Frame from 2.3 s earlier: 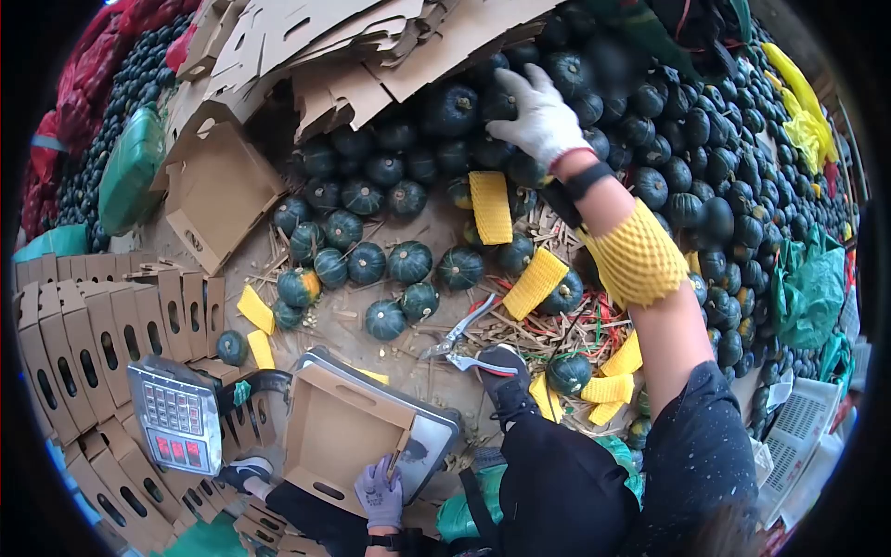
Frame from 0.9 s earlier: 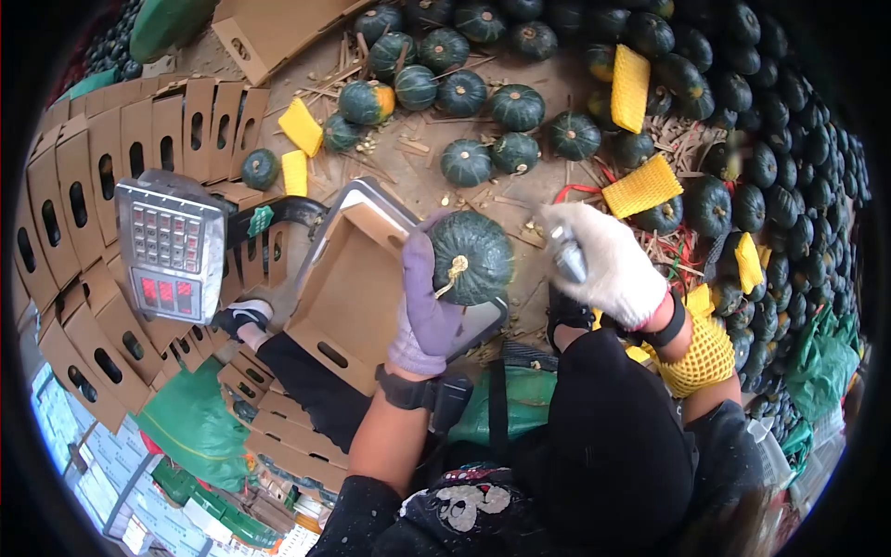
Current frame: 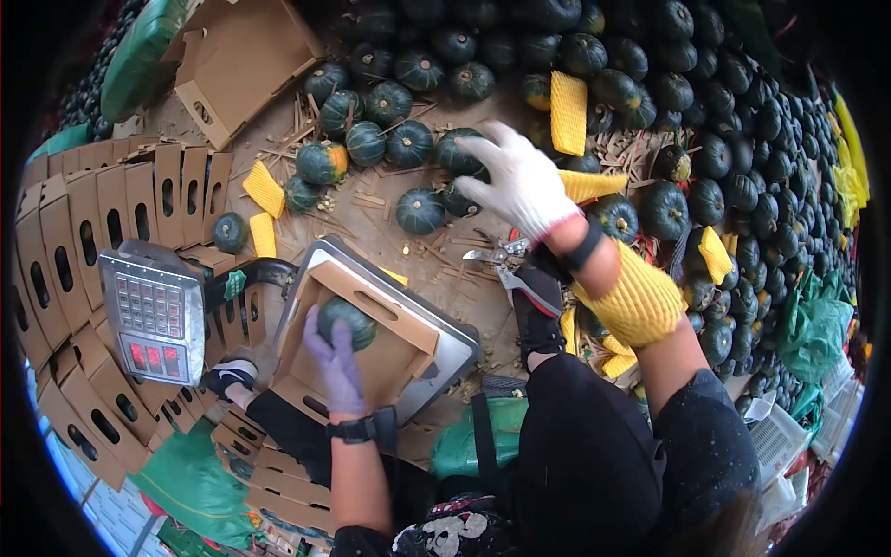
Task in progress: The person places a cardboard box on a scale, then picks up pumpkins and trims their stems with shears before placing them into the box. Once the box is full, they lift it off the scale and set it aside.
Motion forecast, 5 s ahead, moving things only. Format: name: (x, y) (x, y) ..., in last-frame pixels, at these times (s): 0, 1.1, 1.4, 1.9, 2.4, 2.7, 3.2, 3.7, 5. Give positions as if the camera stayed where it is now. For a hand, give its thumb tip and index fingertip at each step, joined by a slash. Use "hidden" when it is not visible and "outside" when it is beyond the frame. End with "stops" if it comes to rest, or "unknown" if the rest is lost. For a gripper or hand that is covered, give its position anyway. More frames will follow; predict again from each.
dark green pumpkin: (461, 150) (401, 342) stops
small green pumpkin with yellow spot: hidden hidden (412, 146) (313, 337) (347, 366) (382, 376) stops
dark green pumpkin: (366, 142) (366, 142) (366, 142) (349, 155) (460, 216) (402, 277) (322, 351) (326, 344) (326, 344)
dark green pumpkin: hidden hidden hidden hidden (611, 88) (611, 88) (613, 88) (427, 308) (346, 426)
left hand: (333, 325)/(319, 308) (405, 353)/(381, 322) (388, 361)/(357, 330) (335, 338)/(297, 326) (371, 376)/(336, 351) (386, 382)/(362, 344) (312, 351)/(289, 348) (379, 342)/(362, 287) (391, 413)/(373, 365)
right hand: (470, 187)/(468, 152) (425, 115)/(414, 105) (391, 185)/(399, 134) (344, 166)/(340, 139) (467, 181)/(443, 177) (431, 303)/(396, 259) (605, 108)/(618, 69) (521, 308)/(493, 272) (494, 373)/(469, 325)

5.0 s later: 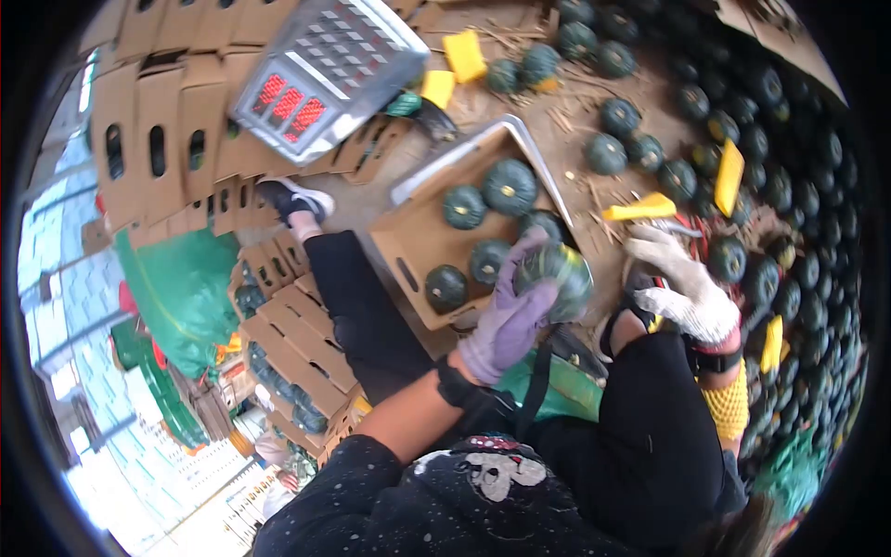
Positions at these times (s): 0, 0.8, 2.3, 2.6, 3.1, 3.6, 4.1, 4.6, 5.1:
green pumpkin with yellow patch: (554, 278) (420, 243) stops
dark green pumpkin: hidden hidden hidden (750, 128) (741, 192) (592, 183) (457, 203) (458, 214) (458, 214)
dark green pumpkin: hidden hidden hidden hidden hidden hidden (750, 180) (741, 241) (699, 239)
left hand: (549, 279)/(542, 232) (424, 260)/(398, 235) (585, 221)/(582, 207) (587, 215)/(586, 211) (593, 219)/(592, 211) (607, 201)/(553, 148) (458, 202)/(433, 192) (416, 284)/(396, 264) (447, 290)/(437, 267)
right hand: (649, 292)/(644, 243) (660, 263)/(668, 241) (736, 125)/(743, 117) (741, 139)/(757, 116) (775, 192)/(750, 163) (731, 233)/(726, 204) (766, 190)/(769, 157) (769, 257)/(750, 223) (726, 235)/(699, 218)

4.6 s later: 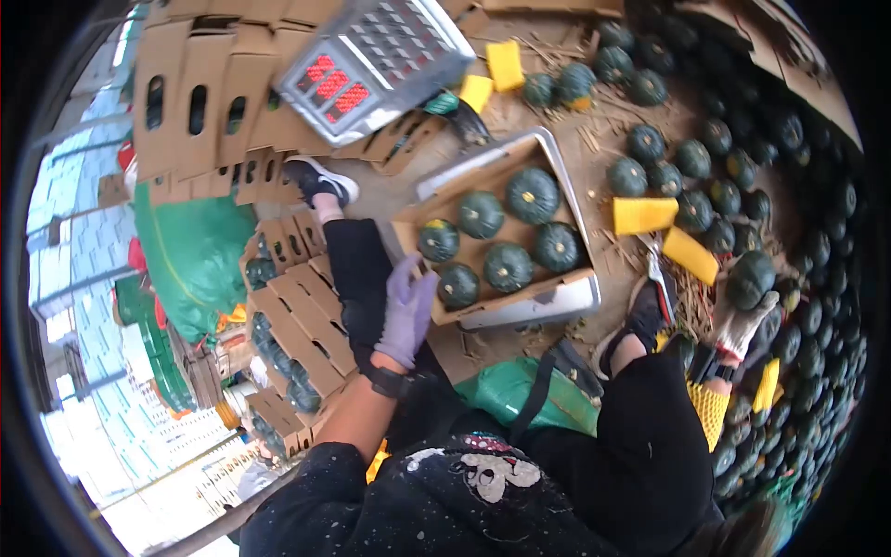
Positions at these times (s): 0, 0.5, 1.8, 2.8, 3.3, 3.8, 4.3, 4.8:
dark green pumpkin: (749, 278) (708, 271) (740, 296) hidden hidden hidden hidden hidden
large dark green pumpkin: (791, 129) (791, 129) (791, 129) (791, 129) (791, 129) (791, 129) (775, 184) (706, 238)
left hand: (431, 277)/(414, 256) (460, 288)/(453, 263) (519, 271)/(515, 238) (522, 272)/(515, 238) (520, 273)/(514, 238) (521, 274)/(515, 237) (521, 276)/(512, 236) (529, 278)/(501, 232)
right hand: (773, 296)/(759, 261) (735, 269)/(710, 250) (810, 354)/(815, 366) (758, 223)/(771, 211) (790, 225)/(810, 220) (797, 170)/(818, 161) (806, 194)/(781, 156) (744, 240)/(707, 197)

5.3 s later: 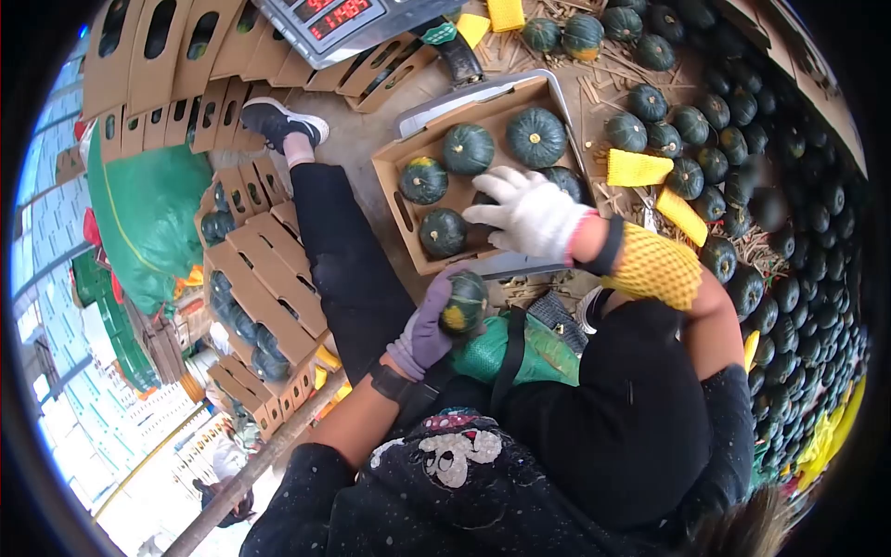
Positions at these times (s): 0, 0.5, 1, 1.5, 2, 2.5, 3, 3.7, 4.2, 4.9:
metal pruning shears: hidden hidden hidden hidden (668, 230) (711, 166) (581, 198) (543, 207) (515, 211) (465, 236)
small green pumpkin with yellow spot: (464, 302) (665, 231) (694, 151) stops
left hand: (437, 282)/(470, 267) (582, 350)/(619, 289) (505, 284)/(513, 259) (458, 296)/(466, 271) (376, 334)/(390, 305) (531, 245)/(530, 214) (558, 212)/(547, 171) (526, 344)/(533, 310) (490, 220)/(483, 187) (446, 249)/(426, 219)
right hand: (506, 244)/(476, 213) (667, 256)/(664, 186) (649, 196)/(656, 180) (639, 235)/(654, 188) (655, 255)/(677, 222) (727, 209)/(723, 177) (605, 224)/(612, 202) (580, 211)/(580, 198) (540, 221)/(542, 211) (493, 229)/(484, 217)

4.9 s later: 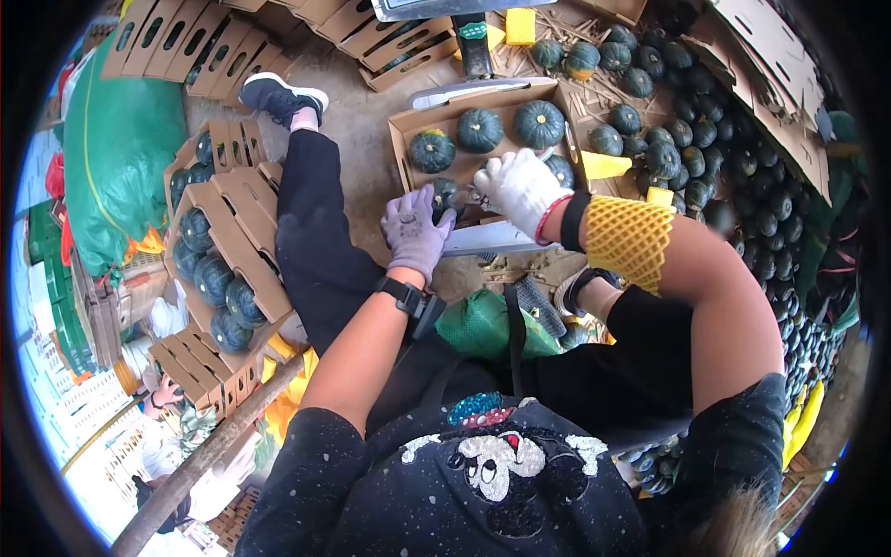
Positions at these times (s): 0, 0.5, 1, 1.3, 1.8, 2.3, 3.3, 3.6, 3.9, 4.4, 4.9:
open cardboard box: (484, 160) (484, 160) (484, 160) (484, 160) (484, 160) (490, 157) (173, 317) (189, 295) (165, 341) (181, 304) (181, 299)
metal pruning shears: (473, 199) (459, 209) (449, 146) (447, 148) (612, 142) hidden hidden hidden hidden hidden hidden
dark green pumpkin: (539, 124) (539, 124) (539, 124) (539, 124) (539, 124) (539, 124) (146, 286) (154, 272) stops
dark green pumpkin: (555, 173) (555, 173) (555, 173) (555, 173) (555, 173) (555, 173) (153, 260) (160, 241) stops
dark green pumpkin: (443, 201) (443, 202) (443, 202) (443, 202) (443, 202) (443, 202) (204, 340) (207, 327) stops
green pumpkin with yellow patch: (432, 150) (432, 150) (427, 150) (421, 151) (430, 153) (430, 153) (191, 361) (199, 355) stops
dark green pumpkin: (479, 130) (479, 130) (479, 130) (479, 130) (479, 130) (479, 130) (169, 328) (175, 318) stops
large dark green pumpkin: (497, 179) (498, 178) (498, 178) (498, 178) (498, 178) (498, 178) (171, 297) (177, 284) stops
left hand: (448, 214)/(434, 183) (434, 211)/(425, 183) (434, 164)/(423, 133) (428, 162)/(426, 133) (332, 145)/(310, 143) (426, 173)/(434, 179) (217, 355)/(208, 359) (238, 332)/(232, 337) (204, 374)/(185, 385) (242, 293)/(244, 305) (236, 297)/(234, 312)
right hand: (501, 194)/(494, 183) (482, 209)/(484, 196) (477, 146)/(479, 140) (470, 168)/(476, 160) (599, 165)/(616, 134) (576, 167)/(569, 150) (150, 404)/(127, 323) (759, 9)/outside unknown

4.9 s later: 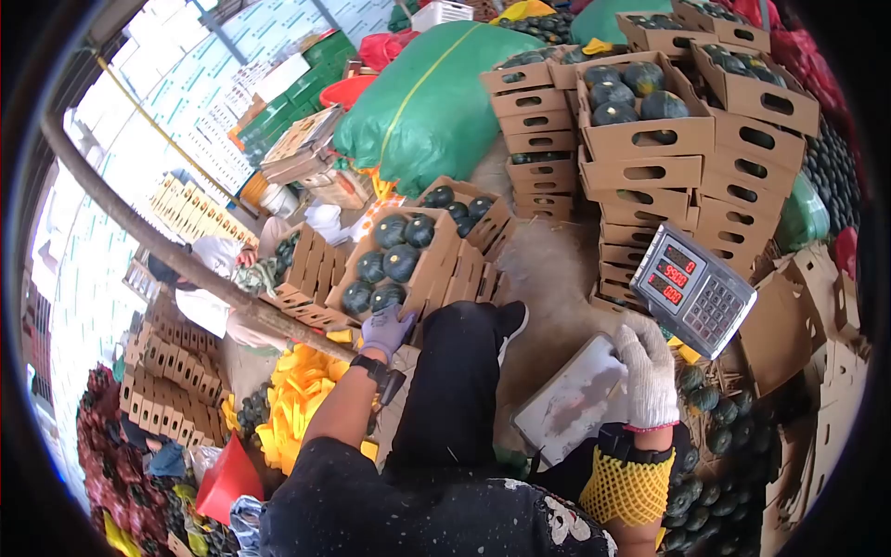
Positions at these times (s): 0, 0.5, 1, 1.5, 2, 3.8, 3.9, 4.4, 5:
open cardboard box: (390, 267) (384, 264) (348, 272) (348, 267) stops
unfolded cardboard box: (780, 331) (780, 331) (780, 331) (780, 331) (780, 331) (505, 433) (500, 426) (499, 431) (489, 457)
left hand: (415, 311)/(399, 310) (402, 309)/(385, 304) (376, 309)/(362, 306) (379, 293)/(368, 290) (394, 285)/(385, 261) (493, 310)/(534, 277) (456, 321)/(507, 297) (436, 347)/(463, 349) (468, 341)/(486, 327)
right hand: (621, 335)/(619, 325) (628, 340)/(627, 331) (610, 347)/(610, 341) (645, 396)/(649, 384) (744, 533)/(751, 527) outside outside (571, 507)/(597, 483) (589, 499)/(619, 481)

